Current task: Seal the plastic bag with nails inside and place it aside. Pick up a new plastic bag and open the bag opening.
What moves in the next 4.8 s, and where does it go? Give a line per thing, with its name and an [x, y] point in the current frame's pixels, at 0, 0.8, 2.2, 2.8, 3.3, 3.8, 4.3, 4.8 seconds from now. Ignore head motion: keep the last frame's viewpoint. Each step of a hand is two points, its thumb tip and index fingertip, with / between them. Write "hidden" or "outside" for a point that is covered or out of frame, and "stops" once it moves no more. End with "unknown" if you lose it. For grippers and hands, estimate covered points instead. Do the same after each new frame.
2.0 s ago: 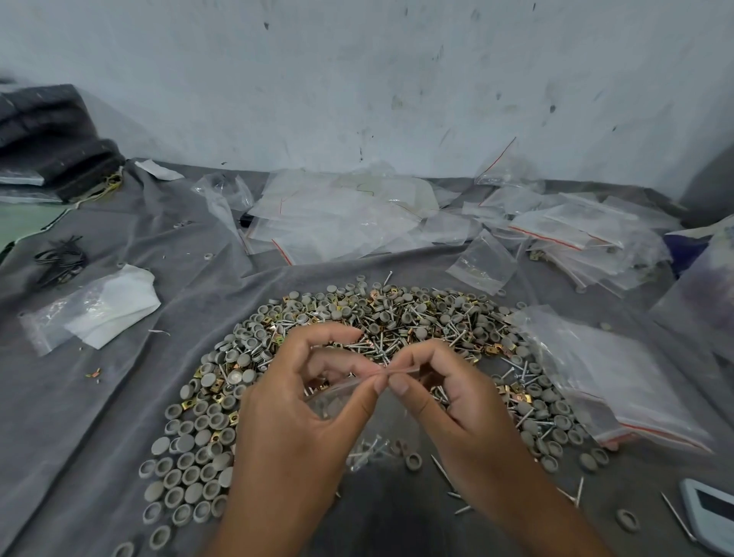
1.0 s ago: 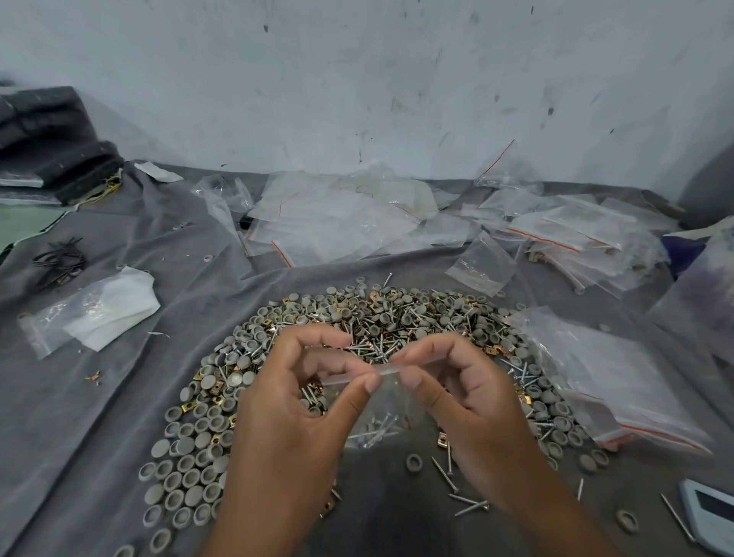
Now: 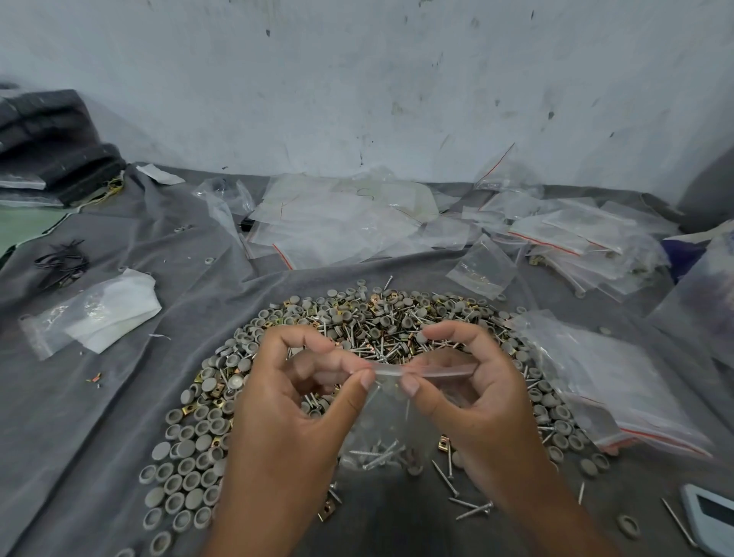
clear zip bag filled with nails: [388, 420] [388, 419] [390, 412] [466, 320] hidden hidden hidden hidden
small clear zip bag: hidden hidden hidden hidden hidden hidden [614, 373] [574, 377]
left hand: [376, 369]/[335, 352] [387, 382]/[325, 355] [368, 378]/[313, 381] [383, 375]/[346, 322] [362, 384]/[340, 322] [381, 377]/[361, 325] [390, 387]/[369, 331] [416, 400]/[411, 361]
right hand: [401, 387]/[422, 336] [406, 376]/[430, 327] [417, 383]/[440, 331] [472, 257]/[474, 226] [594, 153]/[593, 151] [619, 390]/[608, 358] [651, 439]/[636, 406] [558, 343]/[559, 343]

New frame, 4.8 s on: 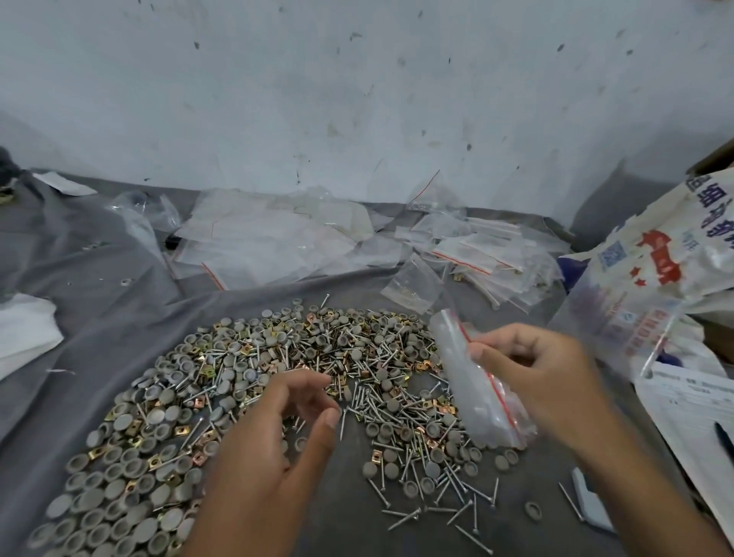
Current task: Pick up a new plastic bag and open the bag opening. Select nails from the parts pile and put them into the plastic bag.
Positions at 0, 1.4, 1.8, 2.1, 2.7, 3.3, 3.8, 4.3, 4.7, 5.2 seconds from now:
small clear zip bag: [479, 385] [206, 383] [260, 389] [311, 401] [318, 394] [302, 396] [312, 411] [305, 410] [297, 411] [303, 412]
empty clear zip bag: [486, 388] [401, 339] [477, 322] [488, 349] stops
silver nail: hidden hidden hidden hidden hidden hidden hidden [321, 420] [303, 427] hidden
left hand: [339, 420]/[336, 382] [165, 381]/[177, 376] [259, 403]/[225, 391] [317, 407]/[291, 394] [268, 421]/[304, 391] [315, 421]/[312, 404] [332, 419]/[326, 412] [348, 426]/[316, 421] [331, 434]/[300, 424] [335, 430]/[302, 429]
right hand: [466, 355]/[468, 355] [431, 344]/[434, 339] [512, 338]/[513, 333] [320, 416]/[334, 421] [342, 390]/[350, 400] [409, 414]/[408, 400] [406, 409]/[410, 409] [335, 419]/[328, 417] [312, 429]/[312, 413] [392, 379]/[395, 363]

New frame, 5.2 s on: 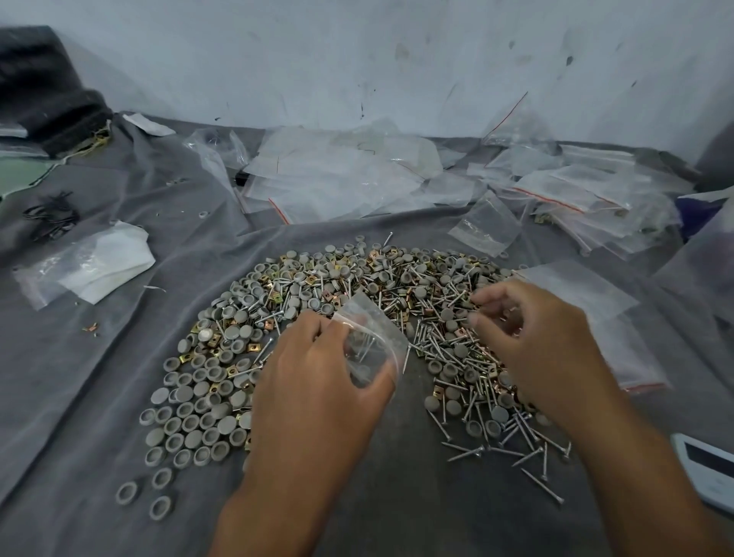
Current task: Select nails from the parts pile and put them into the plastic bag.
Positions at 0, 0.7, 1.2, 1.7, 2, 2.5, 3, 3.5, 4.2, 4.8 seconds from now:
silver nail: hidden [464, 324] [365, 344] hidden hidden hidden hidden hidden hidden hidden
silver nail: hidden hidden hidden hidden hidden hidden [433, 351] [440, 332] [369, 360] hidden
left hand: [402, 357]/[368, 353] [406, 357]/[372, 348] [394, 352]/[361, 342] [396, 355]/[359, 333] [401, 354]/[361, 331] [398, 354]/[359, 331] [396, 352]/[354, 335] [396, 355]/[358, 328] [375, 366]/[351, 340] [398, 353]/[387, 316]
right hand: [463, 314]/[468, 299] [468, 323]/[460, 319] [388, 342]/[385, 341] [434, 308]/[440, 304] [429, 357]/[439, 346] [431, 341]/[436, 343] [437, 350]/[428, 343] [439, 330]/[440, 337] [373, 352]/[378, 361] [397, 342]/[382, 322]

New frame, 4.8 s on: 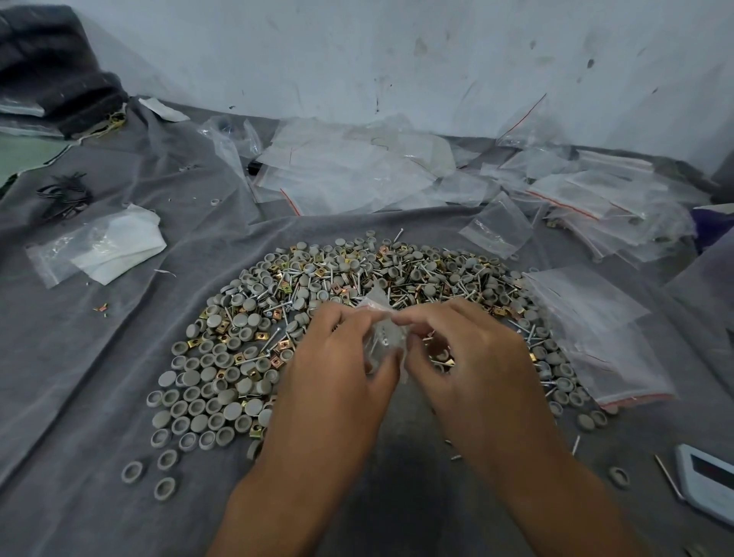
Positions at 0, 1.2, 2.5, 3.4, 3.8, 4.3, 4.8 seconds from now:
gray plastic cap: hidden hidden hidden [443, 301] [419, 325] hidden hidden
left hand: [409, 348]/[399, 311] [414, 348]/[408, 311] [411, 347]/[400, 304] [424, 353]/[409, 317] [432, 350]/[414, 314] [420, 354]/[406, 316] [417, 353]/[402, 314]
right hand: [408, 337]/[394, 317] [420, 366]/[424, 365] [456, 397]/[438, 380] [446, 306]/[450, 305] [421, 321]/[429, 318] [446, 412]/[440, 381] [433, 400]/[429, 381]

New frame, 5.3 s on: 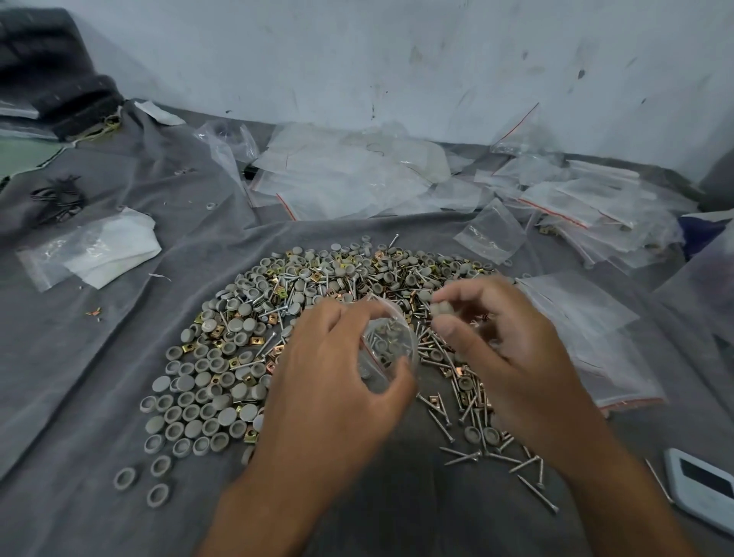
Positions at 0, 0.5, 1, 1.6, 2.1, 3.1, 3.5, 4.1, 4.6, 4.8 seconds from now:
small clear zip bag: [387, 341] [389, 343] [386, 342] [385, 338] [368, 330] [386, 339] stops
gray plastic cap: [440, 309] [402, 333] hidden hidden hidden hidden hidden hidden hidden hidden
left hand: [415, 360]/[402, 317] [419, 359]/[405, 319] [416, 362]/[402, 323] [412, 356]/[397, 317] [398, 347]/[381, 308] [415, 360]/[402, 323] stops
right hand: [436, 314]/[431, 302] [400, 339]/[393, 311] [463, 368]/[472, 368] [427, 397]/[424, 396] [439, 347]/[435, 350] [450, 329]/[455, 334] [415, 326]/[407, 321] [478, 295]/[476, 288] [481, 414]/[477, 388] [495, 403]/[481, 386]

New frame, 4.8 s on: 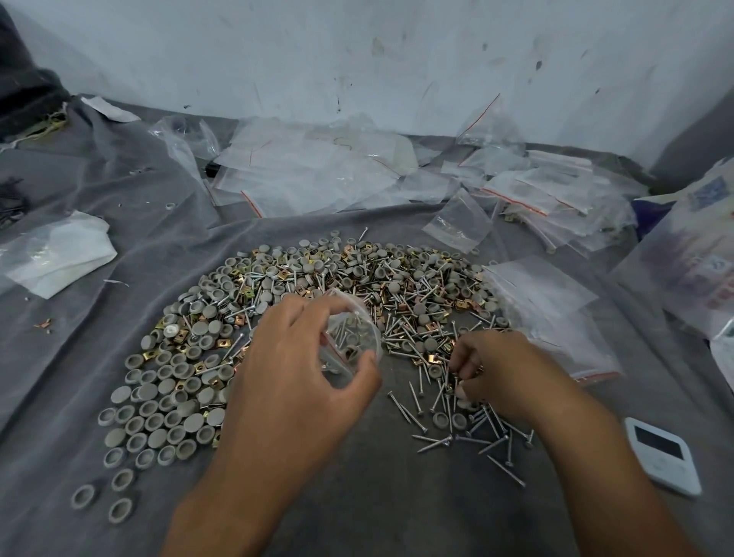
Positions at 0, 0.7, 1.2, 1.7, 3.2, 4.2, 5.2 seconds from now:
small brass clip: hidden hidden hidden hidden hidden [443, 305] [357, 332]
left hand: [380, 356]/[367, 318] [378, 354]/[366, 314] [378, 354]/[365, 314] [378, 355]/[365, 314] [381, 359]/[372, 319] [386, 358]/[376, 322] [394, 357]/[381, 318]
right hand: [465, 388]/[451, 373] [433, 352]/[430, 354] [433, 358]/[427, 356] [425, 360]/[426, 364] [450, 341]/[452, 326] [447, 306]/[432, 296] [362, 329]/[368, 319]

